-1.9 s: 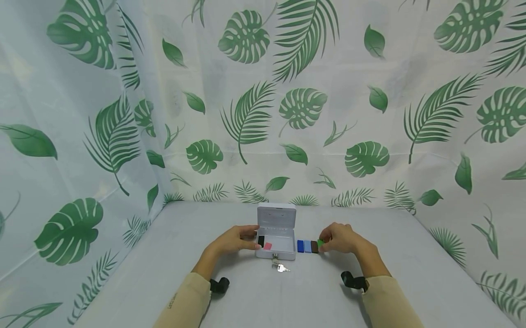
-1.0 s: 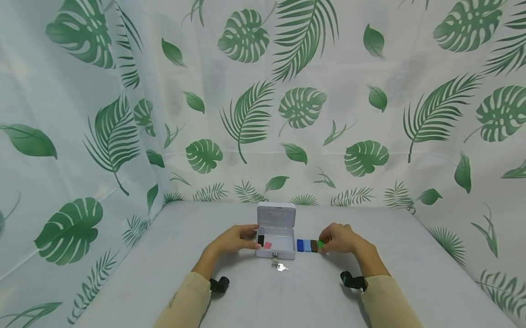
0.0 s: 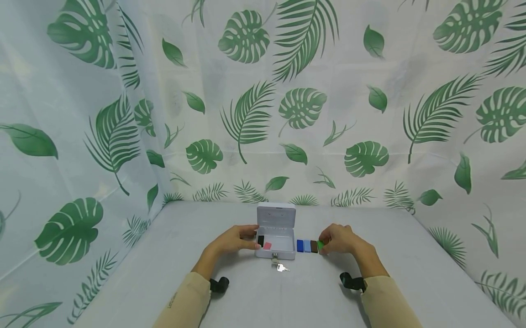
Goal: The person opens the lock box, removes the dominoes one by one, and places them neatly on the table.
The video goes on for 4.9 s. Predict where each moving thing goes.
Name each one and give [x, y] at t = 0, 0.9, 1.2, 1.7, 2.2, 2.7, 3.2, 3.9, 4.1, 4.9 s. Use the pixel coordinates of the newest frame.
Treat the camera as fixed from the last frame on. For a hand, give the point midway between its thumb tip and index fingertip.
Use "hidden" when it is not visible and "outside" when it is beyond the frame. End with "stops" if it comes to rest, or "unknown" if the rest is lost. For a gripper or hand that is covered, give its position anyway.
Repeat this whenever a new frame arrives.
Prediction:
right hand: [328, 248] [327, 245] [324, 241] [322, 235] [318, 230] [310, 228] [302, 228] [294, 228] [292, 229] [286, 232]

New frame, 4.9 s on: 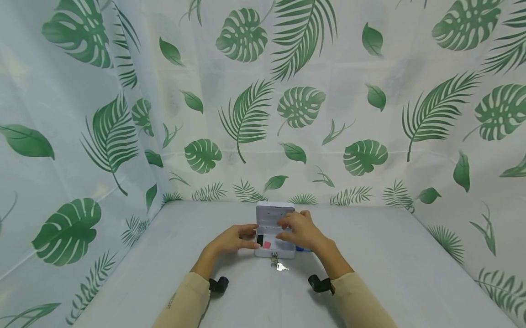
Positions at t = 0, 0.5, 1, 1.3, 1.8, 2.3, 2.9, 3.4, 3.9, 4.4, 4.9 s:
right hand: [285, 231] [281, 235] [275, 238] [274, 238] [273, 243] stops

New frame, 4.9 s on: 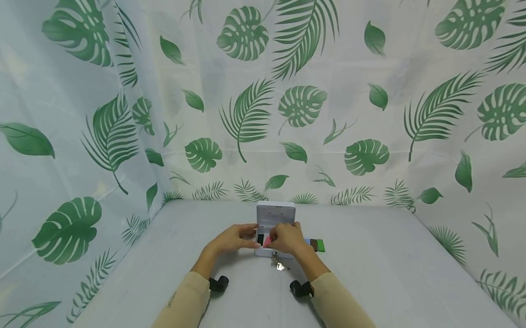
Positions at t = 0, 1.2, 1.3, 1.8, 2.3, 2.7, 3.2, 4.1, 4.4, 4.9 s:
pink domino: [267, 241] [269, 239] [270, 238] [272, 236] [273, 236] [276, 234] [279, 233] [289, 232] [292, 231] [298, 233]
right hand: [277, 244] [279, 243] [279, 243] [281, 240] [282, 239] [285, 239] [290, 238] [297, 234] [299, 233] [305, 233]

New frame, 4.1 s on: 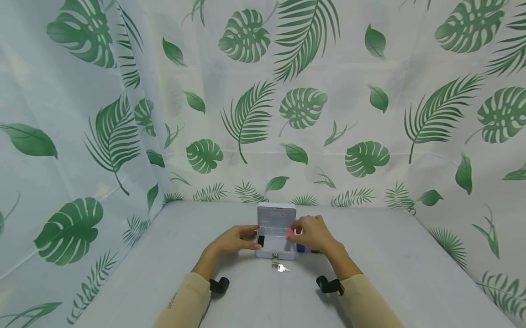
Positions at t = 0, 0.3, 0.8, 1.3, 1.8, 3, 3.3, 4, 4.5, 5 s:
pink domino: [289, 233] [292, 233] [299, 234] [304, 234] [306, 236] [314, 238] [318, 240] [322, 240] [323, 241] [326, 243]
right hand: [297, 235] [299, 235] [306, 234] [312, 234] [313, 237] [321, 240] [324, 241] [328, 241] [329, 243] [332, 244]

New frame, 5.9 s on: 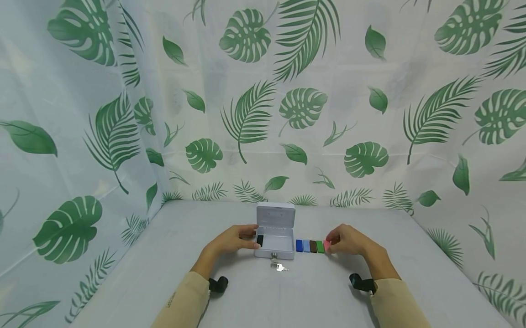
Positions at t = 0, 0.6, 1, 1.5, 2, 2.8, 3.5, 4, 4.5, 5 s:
right hand: [334, 246] [333, 248] [334, 247] [334, 248] [333, 248] [334, 247] [327, 239] [321, 233] [316, 229] [311, 229]

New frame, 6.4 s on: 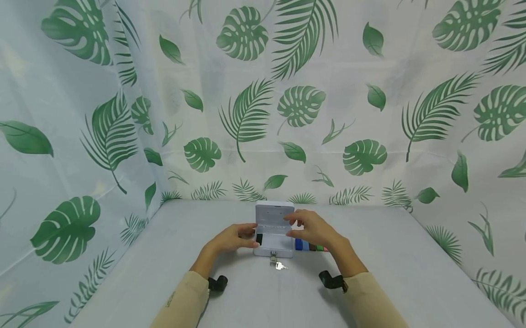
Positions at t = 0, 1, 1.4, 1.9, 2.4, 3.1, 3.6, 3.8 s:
right hand: [293, 227] [279, 223] [269, 223] [269, 225] [268, 227] [268, 229] stops

